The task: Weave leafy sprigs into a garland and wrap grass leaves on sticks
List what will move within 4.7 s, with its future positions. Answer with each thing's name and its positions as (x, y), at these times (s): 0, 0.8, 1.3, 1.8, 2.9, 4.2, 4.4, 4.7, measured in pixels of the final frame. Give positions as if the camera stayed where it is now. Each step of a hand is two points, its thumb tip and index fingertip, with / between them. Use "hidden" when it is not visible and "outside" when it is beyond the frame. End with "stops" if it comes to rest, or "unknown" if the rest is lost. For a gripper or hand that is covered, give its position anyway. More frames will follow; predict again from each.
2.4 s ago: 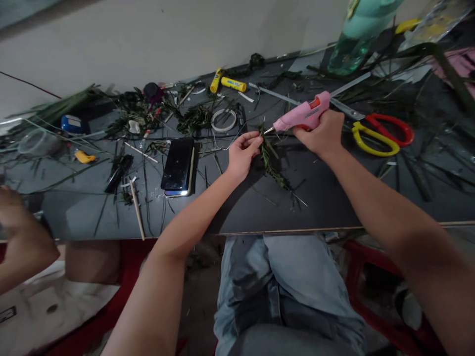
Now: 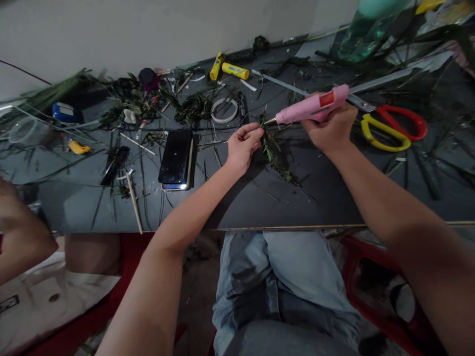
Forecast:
pink hot glue gun: (315, 106) (316, 104) (305, 100) stops
woven green leaf sprig: (275, 159) (276, 159) (277, 158) (280, 162) (280, 163) (281, 166) stops
left hand: (263, 125)/(256, 125) (263, 127)/(254, 133) (268, 127)/(254, 135) (272, 135)/(266, 129) (272, 135)/(267, 129) (274, 139)/(270, 132) stops
right hand: (299, 119)/(299, 108) (303, 118)/(311, 116) (309, 111)/(320, 99) (268, 134)/(273, 137) stops

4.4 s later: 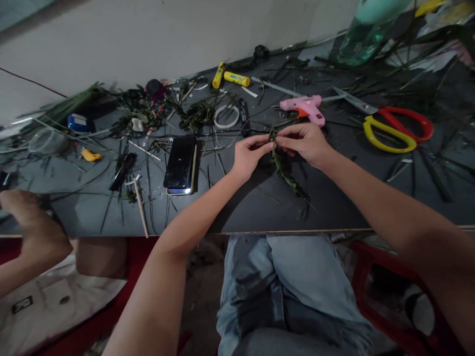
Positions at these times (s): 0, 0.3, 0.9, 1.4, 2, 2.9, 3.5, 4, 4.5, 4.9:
woven green leaf sprig: (284, 169) (284, 170) (284, 171) (284, 170) (284, 166) (289, 162) (289, 160) stops

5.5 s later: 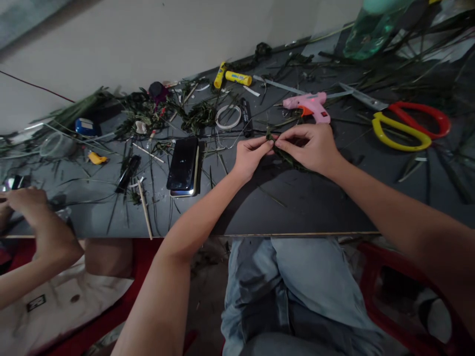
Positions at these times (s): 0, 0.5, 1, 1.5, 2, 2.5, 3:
woven green leaf sprig: (289, 160) (292, 158) (293, 163) (282, 177) (284, 178) (287, 177) (283, 177)
left hand: (277, 140)/(278, 140) (276, 138)/(280, 136) (276, 135)/(280, 142) (276, 138)/(274, 138) (279, 142)/(276, 140) (285, 148)/(279, 137) (281, 151)/(281, 138)
right hand: (274, 144)/(274, 143) (274, 139)/(277, 141) (288, 113)/(287, 127) (270, 142)/(280, 149) (270, 142)/(285, 151) (275, 134)/(281, 143) (397, 116)/(400, 126)

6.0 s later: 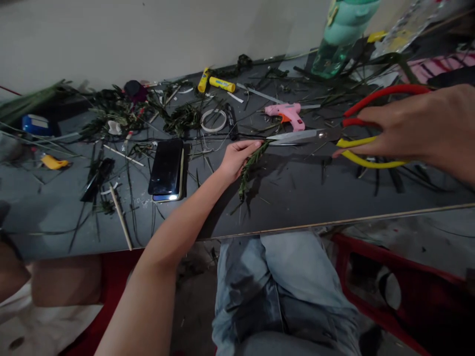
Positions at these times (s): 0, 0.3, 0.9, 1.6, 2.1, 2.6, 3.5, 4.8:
woven green leaf sprig: (249, 169) (246, 168) (262, 170) (260, 177) (258, 172) (255, 163) (256, 155) (261, 154)
red and yellow scissors: (344, 132) (339, 134) (337, 139) (330, 143) (330, 143) (355, 115) (344, 128) (344, 128)
left hand: (261, 142)/(261, 142) (258, 136)/(261, 140) (269, 148)/(272, 147) (273, 155)/(274, 151) (268, 149)/(269, 149) (255, 135)/(251, 134) (236, 121)/(242, 140) (222, 116)/(243, 140)
right hand: (326, 148)/(355, 119) (326, 150)/(361, 122) (326, 149)/(352, 127) (325, 150)/(343, 137) (327, 147)/(339, 136) (351, 129)/(362, 118) (253, 169)/(268, 169) (253, 138)/(246, 140)

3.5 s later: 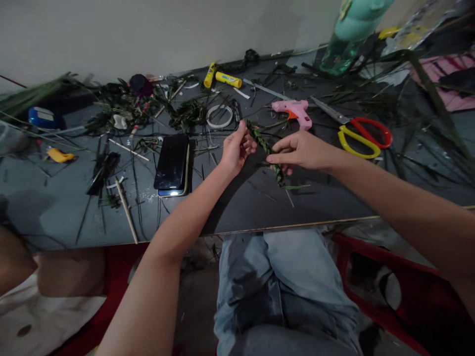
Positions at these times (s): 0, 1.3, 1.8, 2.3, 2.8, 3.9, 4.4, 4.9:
woven green leaf sprig: (267, 150) (269, 151) (276, 133) (276, 133) (276, 133) (267, 136) (255, 129) (256, 139)
black marker pen: (237, 112) (237, 112) (237, 112) (237, 112) (241, 96) hidden (289, 170) (322, 148)
left hand: (244, 117)/(249, 136) (230, 112)/(250, 136) (282, 176)/(272, 173) unknown
right hand: (261, 166)/(275, 167) (259, 135)/(252, 137) (282, 149)/(268, 147) (250, 188)/(238, 178) (295, 164)/(287, 161) unknown

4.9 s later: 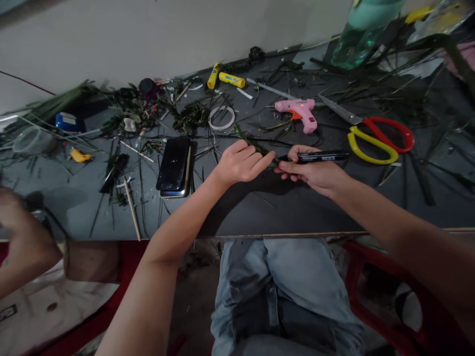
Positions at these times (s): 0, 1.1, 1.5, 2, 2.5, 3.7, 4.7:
woven green leaf sprig: (251, 144) (249, 125) (256, 126) (251, 133) (253, 134) (257, 130) (257, 130)
black marker pen: (318, 156) (291, 157) (298, 157) (296, 156) (308, 137) (322, 162) (321, 163)
left hand: (264, 157)/(272, 156) (269, 144)/(269, 146) (270, 147)/(277, 145) (266, 151)/(270, 148) (267, 153)/(270, 150) (276, 148)/(275, 139) (278, 150)/(277, 142)
right hand: (273, 165)/(296, 162) (273, 158)/(281, 149) (280, 154)/(287, 153) (275, 153)/(287, 149) (274, 140)/(284, 149) (300, 169)/(280, 172) (298, 171)/(278, 171)

